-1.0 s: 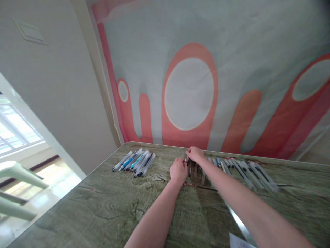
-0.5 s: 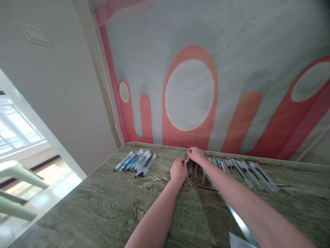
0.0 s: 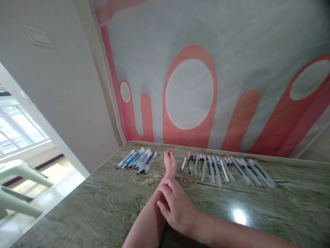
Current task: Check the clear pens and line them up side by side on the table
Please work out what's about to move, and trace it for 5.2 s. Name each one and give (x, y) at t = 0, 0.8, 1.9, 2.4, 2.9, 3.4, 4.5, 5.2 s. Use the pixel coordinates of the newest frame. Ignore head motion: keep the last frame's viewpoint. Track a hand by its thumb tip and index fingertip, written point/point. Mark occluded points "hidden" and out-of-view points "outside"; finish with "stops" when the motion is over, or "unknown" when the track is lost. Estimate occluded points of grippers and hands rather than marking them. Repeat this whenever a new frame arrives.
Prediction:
clear pen: (151, 163) (151, 163) (155, 159) (157, 159) (189, 163) (212, 201) (209, 206) (204, 193)
translucent pen cap: (155, 154) (155, 154) (157, 155) (159, 156) (195, 152) (214, 177) hidden (212, 178)
left hand: (172, 154)/(172, 152) (178, 158)/(179, 154) (157, 158)/(154, 158) (158, 159)/(155, 159) (192, 156)/(192, 159) (217, 180)/(217, 184) (218, 183)/(221, 188) (214, 178)/(212, 179)

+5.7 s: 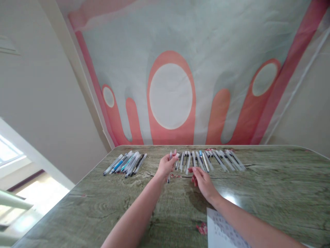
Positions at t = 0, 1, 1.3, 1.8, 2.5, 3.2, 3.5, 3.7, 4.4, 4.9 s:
clear pen: (170, 167) hidden hidden (183, 169) stops
translucent pen cap: (178, 156) (173, 154) stops
left hand: (179, 156)/(179, 158) (173, 153)/(170, 157) (170, 146)/(172, 151) (180, 158)/(182, 159) (176, 156)/(177, 159) (166, 152)/(167, 154) (170, 154)/(171, 154) (171, 154)/(172, 155) (169, 152)/(170, 152) (175, 162)/(178, 162)
right hand: (194, 169)/(188, 170) (195, 169)/(190, 173) (194, 169)/(189, 173) (186, 177)/(185, 180) (185, 179)/(186, 182) (185, 181)/(186, 185) (185, 180)/(186, 184) stops

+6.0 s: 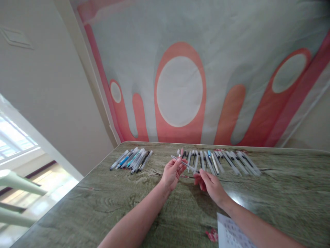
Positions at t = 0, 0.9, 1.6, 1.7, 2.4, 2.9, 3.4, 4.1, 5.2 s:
clear pen: (185, 164) (184, 165) (183, 166) (183, 166) (181, 165) (181, 164) (181, 164) (173, 163) hidden
thin pen refill: hidden hidden hidden hidden hidden hidden hidden (188, 162) (184, 148)
left hand: (180, 160)/(180, 161) (179, 161)/(179, 164) (178, 161)/(178, 165) (178, 161)/(179, 165) (178, 160)/(179, 164) (176, 159)/(176, 163) (177, 158)/(177, 162) (178, 157)/(175, 158) (185, 152)/(187, 156)
right hand: (201, 171)/(195, 178) (198, 173)/(196, 181) (197, 173)/(194, 180) (196, 174)/(194, 182) (194, 175)/(192, 181) (195, 176)/(192, 178) (194, 177)/(192, 181) (197, 172)/(196, 176) (196, 173)/(194, 174)

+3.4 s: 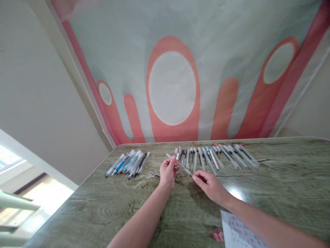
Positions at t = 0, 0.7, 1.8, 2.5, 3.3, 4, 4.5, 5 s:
clear pen: (180, 165) (172, 163) hidden (173, 162) stops
thin pen refill: hidden (187, 161) (181, 147) (172, 158) stops
left hand: (175, 159)/(176, 163) (176, 157)/(174, 158) (183, 151)/(185, 155) (172, 159)/(172, 160) (197, 171)/(202, 167) (171, 154)/(173, 151) (172, 152)/(173, 151) (168, 154)/(168, 153)
right hand: (194, 177)/(193, 181) (197, 172)/(197, 176) (196, 172)/(194, 173) (195, 174)/(196, 177) (199, 171)/(198, 169) (200, 169)/(198, 169) (200, 168)/(198, 171) (199, 169)/(199, 172)

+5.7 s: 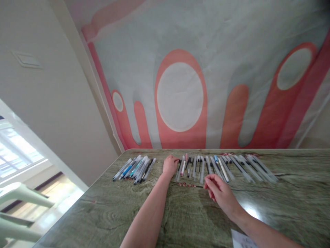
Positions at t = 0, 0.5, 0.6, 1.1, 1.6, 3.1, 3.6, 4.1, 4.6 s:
clear pen with dark end: (150, 169) (159, 167) (161, 167) (173, 165) (209, 204) (207, 202) (206, 198) stops
sheet of paper with writing: (242, 241) (242, 241) (242, 241) (242, 241) (242, 241) (242, 241) (242, 241) outside outside
translucent pen cap: (155, 160) (163, 155) (165, 154) (176, 148) hidden hidden (207, 173) stops
left hand: (178, 161)/(180, 160) (156, 159)/(154, 159) (156, 160)/(154, 160) (178, 149)/(179, 152) (212, 178)/(215, 182) (209, 175)/(215, 184) (206, 174)/(211, 178) stops
right hand: (207, 179)/(206, 183) (207, 180)/(206, 183) (207, 179)/(206, 183) (209, 178)/(206, 181) (215, 174)/(208, 178) (213, 175)/(206, 177) (232, 186)/(227, 191) outside outside/(329, 200)

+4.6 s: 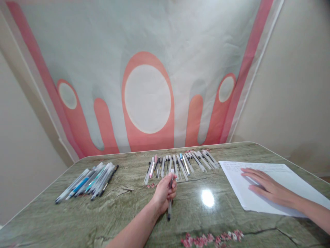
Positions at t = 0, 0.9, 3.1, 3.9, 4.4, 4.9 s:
clear pen with dark end: (170, 196) (173, 200) hidden (170, 185) stops
sheet of paper with writing: (271, 188) (238, 180) stops
translucent pen cap: (172, 172) (176, 172) hidden (148, 163) stops
left hand: (171, 174)/(176, 178) (175, 177)/(180, 184) unknown
right hand: (252, 189)/(243, 176) (177, 171)/(175, 174) (174, 178)/(171, 187) (169, 184)/(171, 188) stops

